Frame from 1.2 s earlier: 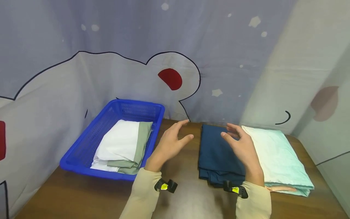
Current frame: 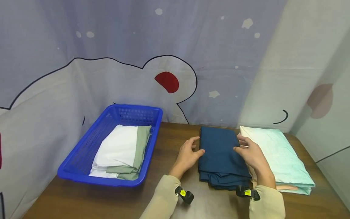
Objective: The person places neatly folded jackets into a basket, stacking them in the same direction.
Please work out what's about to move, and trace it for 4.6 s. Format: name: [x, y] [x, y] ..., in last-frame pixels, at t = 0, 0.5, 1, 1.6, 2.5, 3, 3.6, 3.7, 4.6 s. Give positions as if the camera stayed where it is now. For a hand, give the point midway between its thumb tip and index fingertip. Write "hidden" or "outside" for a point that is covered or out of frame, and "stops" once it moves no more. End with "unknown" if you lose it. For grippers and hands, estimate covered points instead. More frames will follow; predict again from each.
dark blue folded jacket: [222, 156] [218, 156] [212, 157] [210, 156] [211, 149] [210, 145] [208, 143] [208, 143] [191, 138]
left hand: [199, 142] [198, 145] [196, 145] [194, 144] [194, 137] [193, 132] [190, 129] [190, 129] [173, 122]
right hand: [233, 142] [230, 147] [224, 145] [222, 145] [223, 136] [223, 131] [223, 128] [222, 128] [208, 124]

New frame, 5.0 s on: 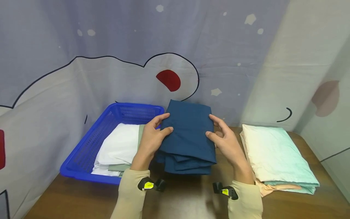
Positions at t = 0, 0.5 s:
left hand: [169, 120] [163, 119]
right hand: [206, 123] [199, 124]

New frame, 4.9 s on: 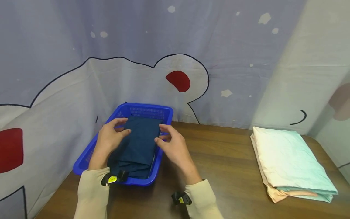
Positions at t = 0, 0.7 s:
left hand: [128, 124] [147, 122]
right hand: [156, 132] [171, 128]

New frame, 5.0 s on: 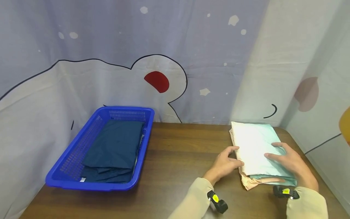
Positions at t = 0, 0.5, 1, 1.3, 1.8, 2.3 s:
mint and peach folded jacket: [261, 154] [257, 154] [255, 156] [252, 157] [249, 156] [245, 148]
left hand: [239, 154] [234, 151] [231, 149] [230, 150] [228, 147] [223, 140]
right hand: [267, 147] [266, 146] [266, 146] [262, 148] [258, 145] [257, 138]

